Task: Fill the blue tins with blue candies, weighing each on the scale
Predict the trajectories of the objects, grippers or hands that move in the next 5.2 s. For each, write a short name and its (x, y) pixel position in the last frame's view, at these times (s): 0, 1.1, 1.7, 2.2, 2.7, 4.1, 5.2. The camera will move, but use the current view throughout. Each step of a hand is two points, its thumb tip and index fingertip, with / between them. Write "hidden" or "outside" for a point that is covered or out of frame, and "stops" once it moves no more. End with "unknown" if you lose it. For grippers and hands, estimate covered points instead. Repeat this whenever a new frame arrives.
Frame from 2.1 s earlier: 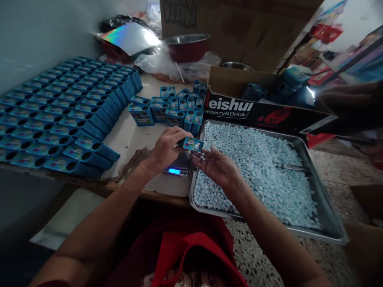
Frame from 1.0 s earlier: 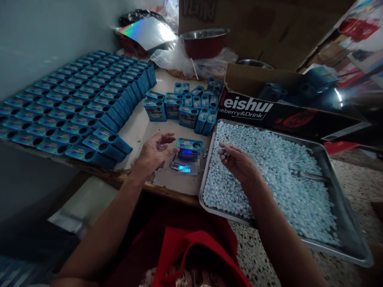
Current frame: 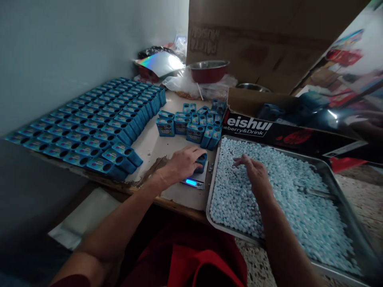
blue candy tin: (200, 161) (140, 153) (143, 153) (134, 147) stops
blue candy tin: (195, 134) (192, 133) (195, 155) (198, 161) stops
left hand: (199, 164)/(206, 153) (144, 149)/(145, 149) (143, 148)/(144, 147) (145, 147)/(145, 144) (146, 146)/(145, 144) (167, 165)/(170, 163) (172, 169)/(176, 164)
right hand: (243, 154)/(236, 165) (197, 133)/(198, 129) (196, 156)/(203, 158) (233, 146)/(232, 146) (223, 147)/(221, 143) (208, 160)/(201, 160) (221, 163)/(222, 160)

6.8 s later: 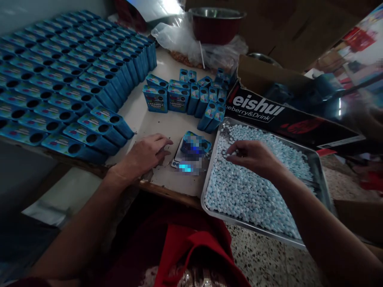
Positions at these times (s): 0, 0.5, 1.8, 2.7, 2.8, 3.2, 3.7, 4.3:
left hand: (165, 151)/(171, 146) (157, 148)/(163, 145) (162, 150)/(168, 146) (159, 145)/(165, 139) (161, 141)/(163, 135) (201, 144)/(201, 139) (202, 136)/(201, 131) (173, 134)/(171, 129)
right hand: (226, 159)/(226, 157) (205, 145)/(198, 143) (227, 162)/(224, 162) (212, 134)/(214, 135) (214, 134)/(218, 139) (219, 140)/(221, 140) (212, 142)/(208, 143) (220, 149)/(218, 144)

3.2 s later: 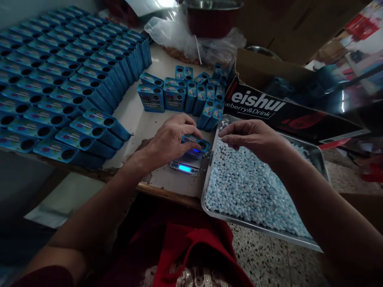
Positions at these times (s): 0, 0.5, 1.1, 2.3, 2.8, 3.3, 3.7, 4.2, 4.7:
blue candy tin: (196, 147) (195, 146) (194, 146) (194, 146) (194, 146) (194, 146) (194, 146) (187, 132) (130, 123)
left hand: (199, 144)/(199, 139) (200, 135)/(199, 131) (169, 134)/(168, 129) (168, 140)/(168, 134) (166, 143)/(167, 135) (177, 142)/(176, 132) (184, 152)/(186, 131) (180, 131)/(192, 123) (129, 121)/(136, 119)
right hand: (218, 140)/(220, 139) (211, 142)/(207, 143) (219, 148)/(218, 143) (215, 147)/(210, 144) (216, 139)/(211, 138) (224, 171)/(219, 167) (227, 163)/(225, 162) (226, 162)/(223, 156) (177, 104)/(175, 106)

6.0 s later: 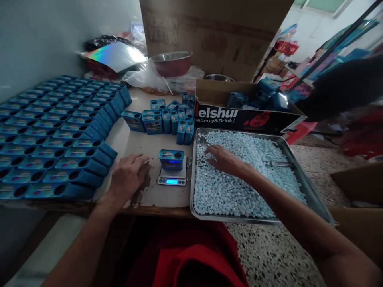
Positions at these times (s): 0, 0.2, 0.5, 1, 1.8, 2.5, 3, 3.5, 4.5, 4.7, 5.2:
handful of blue candies: hidden hidden hidden hidden (192, 148) (183, 144) (213, 161) (182, 144) (180, 148) (182, 142) hidden
left hand: (147, 164)/(148, 158) (145, 161)/(145, 155) (142, 161)/(143, 155) (144, 164)/(146, 157) (144, 163)/(145, 156) (141, 163)/(139, 151) stops
right hand: (210, 157)/(205, 153) (201, 150)/(198, 147) (200, 166)/(200, 163) (216, 166)/(215, 166) (185, 156)/(187, 156) (175, 154)/(175, 150) (210, 156)/(210, 153) (178, 150)/(178, 145) (174, 146)/(174, 148) (179, 146)/(174, 143) (173, 148)/(171, 150)

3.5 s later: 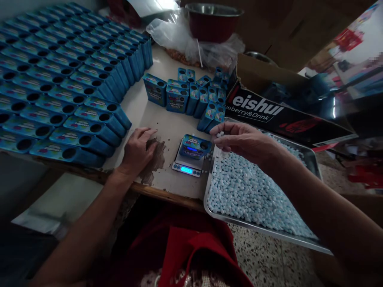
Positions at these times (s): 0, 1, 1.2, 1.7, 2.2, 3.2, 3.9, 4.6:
blue candy tin: (195, 148) (195, 148) (195, 148) (195, 148) (195, 148) (195, 148) (200, 149) (128, 103)
left hand: (156, 141)/(157, 130) (155, 142)/(156, 129) (154, 141)/(156, 129) (154, 142)/(156, 130) (155, 141)/(157, 133) (173, 137)/(168, 126) (198, 153)/(200, 137) (141, 106)/(128, 93)
right hand: (215, 142)/(212, 135) (206, 134)/(205, 136) (213, 136)/(207, 131) (206, 137)/(201, 138) (207, 137)/(200, 135) (243, 150)/(240, 144) (213, 143)/(200, 138) (245, 153)/(237, 153)

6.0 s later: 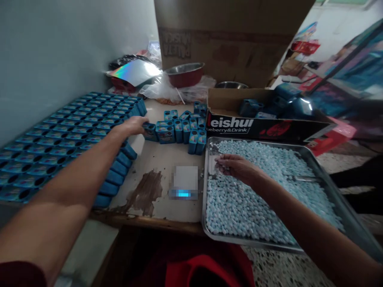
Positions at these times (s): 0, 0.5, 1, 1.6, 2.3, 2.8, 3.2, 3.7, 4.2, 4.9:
blue candy tin: (160, 145) (171, 157) (187, 170) (189, 170) (189, 170) (214, 164) (223, 166) (222, 166) (183, 170) (184, 172)
handful of blue candies: hidden hidden hidden (241, 164) (226, 151) (236, 156) (241, 157) hidden hidden hidden
right hand: (217, 161)/(218, 162) (212, 190)/(214, 180) (226, 171)/(230, 176) (238, 158)/(242, 162) (226, 137)/(231, 150) (255, 128)/(241, 146) (270, 132)/(250, 151) (271, 144)/(245, 153) (211, 178)/(209, 176) (225, 175)/(225, 177)

